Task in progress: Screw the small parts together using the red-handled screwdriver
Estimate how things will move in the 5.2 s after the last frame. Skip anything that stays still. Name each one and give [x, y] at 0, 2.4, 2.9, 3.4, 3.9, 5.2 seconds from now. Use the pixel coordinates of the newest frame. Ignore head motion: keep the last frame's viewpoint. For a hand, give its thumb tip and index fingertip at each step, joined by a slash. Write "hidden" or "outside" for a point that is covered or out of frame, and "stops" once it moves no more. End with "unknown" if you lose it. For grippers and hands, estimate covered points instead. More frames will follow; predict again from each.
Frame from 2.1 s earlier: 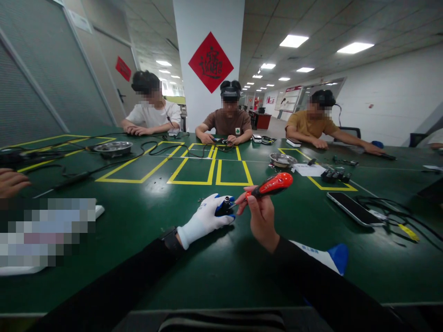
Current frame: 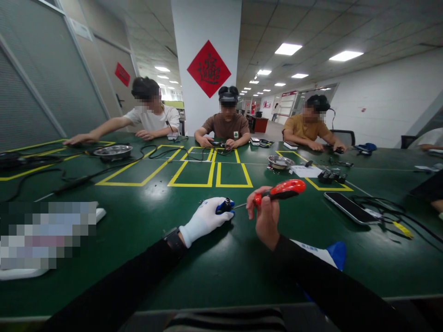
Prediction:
red-handled screwdriver: [276, 193] [235, 221] [235, 221] [236, 223] [267, 167] [265, 194]
small black connector part: [225, 206] [223, 202] [221, 206] [222, 205] [222, 206] [225, 197]
left hand: [233, 213]/[231, 210] [228, 213]/[227, 203] [229, 214]/[227, 205] [228, 216]/[228, 198] [231, 214]/[229, 197] [231, 204]/[233, 188]

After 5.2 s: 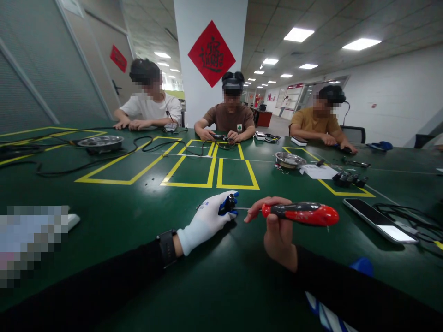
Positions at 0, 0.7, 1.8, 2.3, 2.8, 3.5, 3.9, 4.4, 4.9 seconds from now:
red-handled screwdriver: [289, 212] [284, 212] [285, 203] [285, 204] [290, 222] [283, 216] [287, 210] [290, 215] [282, 225]
left hand: [235, 214]/[238, 193] [236, 215]/[238, 198] [236, 212]/[237, 203] [236, 214]/[236, 204] [236, 213]/[238, 202] [237, 214]/[239, 203] [237, 214]/[238, 206] stops
right hand: [272, 214]/[269, 206] [264, 214]/[257, 212] [264, 209]/[262, 198] [268, 208]/[266, 197] [259, 209]/[268, 214] [261, 219]/[264, 192] [263, 211]/[268, 197] [262, 214]/[270, 208] [262, 227]/[267, 205]

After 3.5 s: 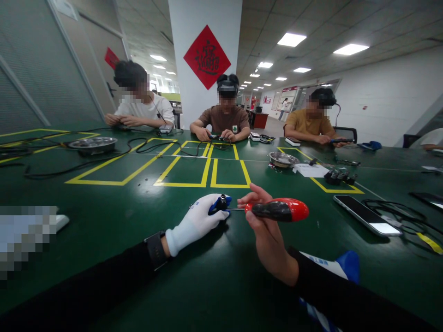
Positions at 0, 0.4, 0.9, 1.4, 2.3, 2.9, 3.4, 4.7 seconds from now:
red-handled screwdriver: [269, 209] [272, 203] [274, 208] [266, 217] [268, 211] [266, 222] hidden [281, 200]
left hand: [228, 211]/[230, 200] [228, 211]/[229, 203] [226, 211]/[228, 202] [226, 212]/[228, 204] [227, 212]/[229, 201] [226, 211]/[230, 198] [228, 215]/[227, 191] [193, 177]/[193, 168]
right hand: [248, 212]/[252, 187] [250, 205]/[255, 191] [249, 208]/[256, 202] [248, 220]/[252, 199] [249, 213]/[252, 205] [241, 220]/[238, 210] unknown

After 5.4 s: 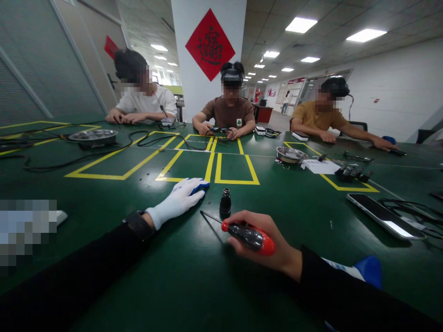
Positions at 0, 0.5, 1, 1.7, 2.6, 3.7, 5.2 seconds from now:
red-handled screwdriver: [241, 232] [236, 231] [236, 231] [235, 232] [240, 224] [246, 226] [243, 223]
left hand: [204, 193]/[208, 184] [203, 190]/[207, 182] [204, 195]/[208, 183] [205, 196]/[210, 185] [201, 193]/[209, 185] [207, 206]/[211, 178] [221, 217]/[216, 220]
right hand: [232, 246]/[227, 227] [228, 241]/[222, 222] [228, 242]/[223, 222] [228, 241]/[222, 222] [232, 233]/[227, 216] [237, 236]/[233, 218] [249, 224]/[233, 212]

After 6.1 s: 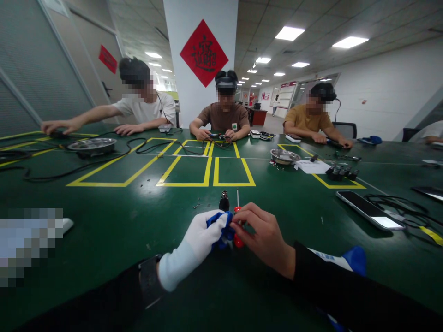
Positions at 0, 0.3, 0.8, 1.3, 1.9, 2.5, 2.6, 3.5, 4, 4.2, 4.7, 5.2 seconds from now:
red-handled screwdriver: [238, 228] [238, 228] [238, 228] [238, 228] [238, 228] [238, 228] [238, 228] [248, 216] [292, 182] [289, 190] [286, 202] [299, 207]
left hand: [232, 216]/[229, 230] [225, 209]/[209, 182] [229, 215]/[227, 203] [233, 219]/[230, 208] [233, 221]/[230, 208] [232, 221]/[230, 207] [231, 221]/[231, 208] [217, 208]/[215, 185] [221, 209]/[205, 173] [231, 218]/[213, 174] [230, 216]/[218, 180] [229, 215]/[231, 195]
right hand: [234, 225]/[232, 223] [240, 208]/[239, 209] [236, 211]/[234, 212] [236, 212]/[236, 212] [238, 215]/[234, 214] [237, 217]/[233, 216] [237, 214]/[234, 214] [247, 216]/[237, 213] [285, 173]/[283, 175] [279, 184]/[287, 177] [272, 194]/[275, 187] [288, 204]/[283, 198]

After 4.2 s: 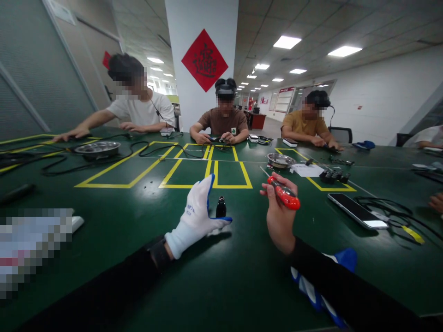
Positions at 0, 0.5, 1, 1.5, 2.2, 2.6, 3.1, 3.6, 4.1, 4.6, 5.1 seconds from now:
red-handled screwdriver: [280, 191] [277, 201] [286, 205] [267, 210] [267, 208] [264, 205] [268, 195] [265, 190] [263, 188] [264, 193] [263, 193]
left hand: [229, 217]/[214, 177] [229, 216]/[218, 182] [228, 214]/[229, 196] [229, 215]/[228, 197] [229, 214]/[228, 201] [228, 213]/[227, 206] [228, 213]/[228, 201] stops
right hand: [271, 186]/[278, 179] [265, 195]/[268, 188] [277, 202]/[274, 197] [252, 212]/[255, 205] [254, 209]/[253, 204] [250, 210]/[252, 196] [253, 197]/[247, 195] [257, 197]/[256, 187] [256, 197]/[253, 189] [255, 200]/[252, 193] [254, 201]/[252, 188]

